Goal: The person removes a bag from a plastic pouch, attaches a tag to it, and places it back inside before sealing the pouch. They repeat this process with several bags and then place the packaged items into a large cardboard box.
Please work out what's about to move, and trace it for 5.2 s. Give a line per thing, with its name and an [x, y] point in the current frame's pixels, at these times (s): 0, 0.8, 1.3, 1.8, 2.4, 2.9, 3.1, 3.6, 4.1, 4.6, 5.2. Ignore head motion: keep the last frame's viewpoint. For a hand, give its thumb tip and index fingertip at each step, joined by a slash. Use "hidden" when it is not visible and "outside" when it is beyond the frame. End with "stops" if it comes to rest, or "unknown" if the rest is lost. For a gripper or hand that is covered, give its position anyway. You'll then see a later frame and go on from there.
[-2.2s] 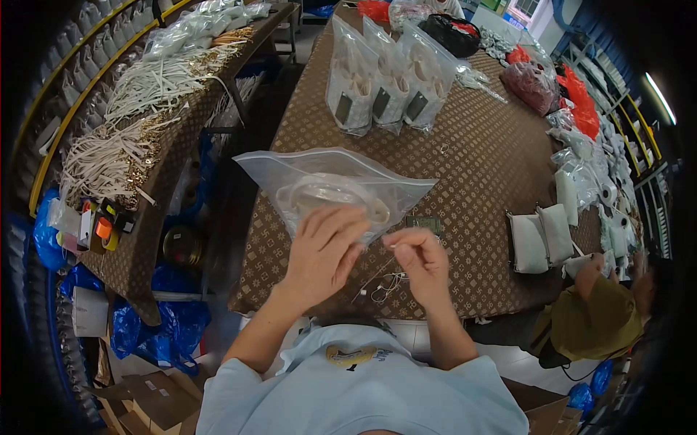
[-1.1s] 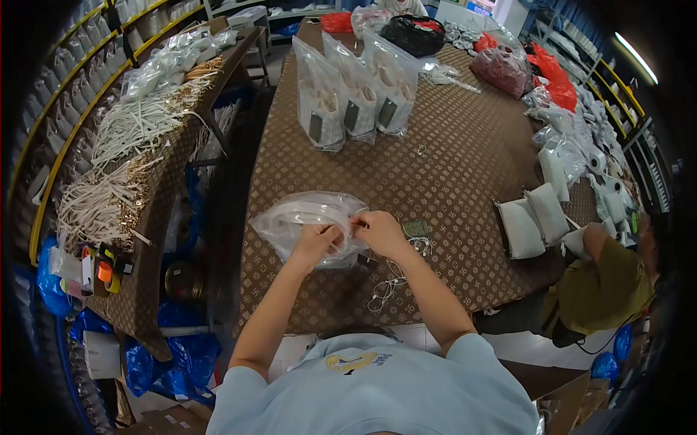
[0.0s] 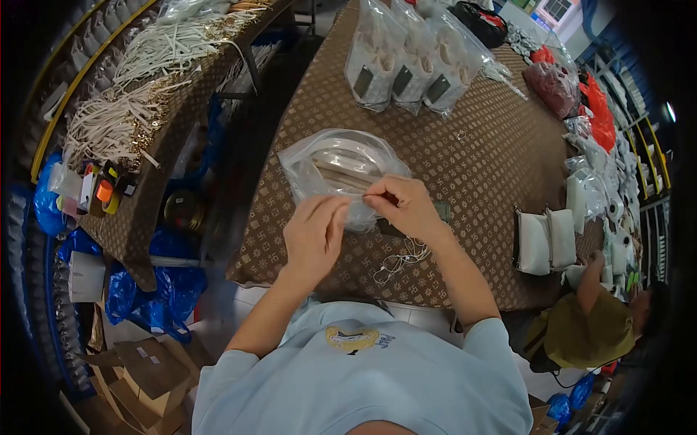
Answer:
white handbag in clear zip pouch: [342, 174] [342, 180] [342, 180] [342, 180] [341, 180] [343, 179] [339, 189] [330, 180] [347, 180] [351, 180] [354, 186]
dark green hang tag: [390, 228] hidden hidden hidden [383, 217] [366, 228] [374, 193] [349, 196] [371, 224] stops
white tag string: [357, 196] [371, 223] [365, 228] [362, 221] [380, 209] [385, 219] [410, 188] hidden hidden hidden hidden
left hand: [346, 206]/[346, 199] [374, 230]/[376, 231] [362, 232]/[367, 227] [360, 226]/[367, 223] [336, 210]/[334, 199] [338, 206]/[339, 204] [336, 248]/[338, 243] [327, 235]/[328, 228] [258, 127]/[259, 117] [428, 168]/[424, 159] [325, 140]/[321, 139]
right hand: [366, 205]/[367, 199] [381, 225]/[382, 218] [378, 227]/[377, 222] [371, 232]/[369, 223] [384, 226]/[380, 199] [391, 230]/[393, 220] [399, 195]/[403, 197] [388, 207]/[385, 181] [439, 170]/[439, 166] [446, 173]/[448, 168] [447, 172]/[451, 168]

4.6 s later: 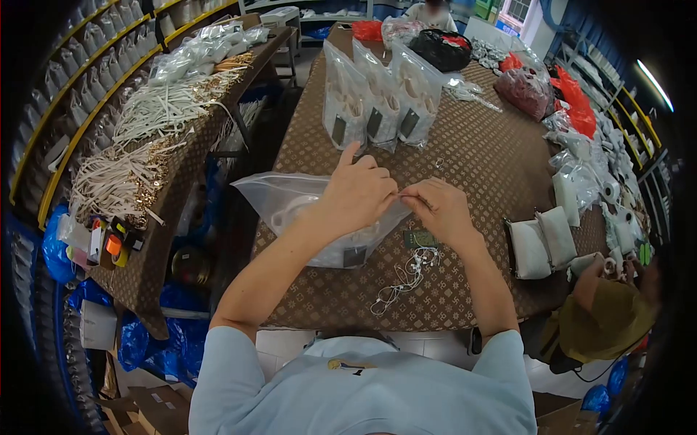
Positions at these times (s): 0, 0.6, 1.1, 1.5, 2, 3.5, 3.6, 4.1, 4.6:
white handbag in clear zip pouch: [325, 221] [327, 226] [319, 221] [328, 222] [406, 145] [413, 133] stops
white handbag in clear zip pouch: hidden hidden hidden hidden hidden hidden hidden outside [468, 372]
dark green hang tag: [354, 257] [348, 256] [383, 212] [401, 190] [416, 171] stops
left hand: [389, 200]/[385, 192] [296, 190]/[293, 190] [212, 189]/[212, 189] [308, 242]/[293, 213] [342, 260]/[336, 232] [328, 281]/[320, 274] [336, 290]/[329, 284] [402, 310]/[402, 301] [383, 332]/[403, 269]
right hand: [406, 200]/[408, 195] [407, 199]/[410, 195] [407, 214]/[410, 197] [357, 250]/[371, 221] [426, 160]/[435, 147] outside outside unknown

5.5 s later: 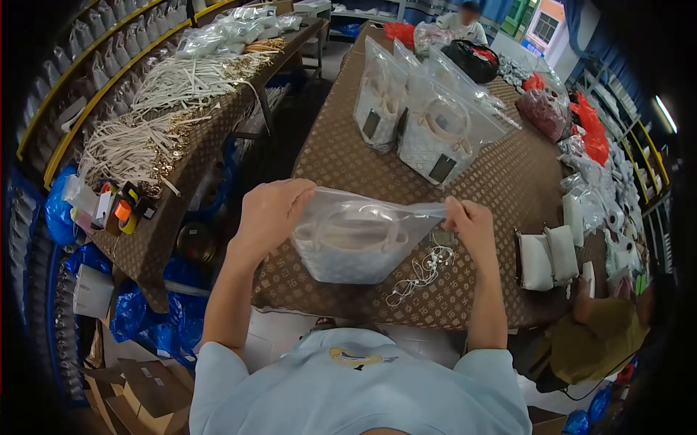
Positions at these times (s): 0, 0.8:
left hand: [306, 189]/[308, 183] [333, 227]/[325, 230]
right hand: [443, 206]/[447, 217] [369, 216]/[375, 212]

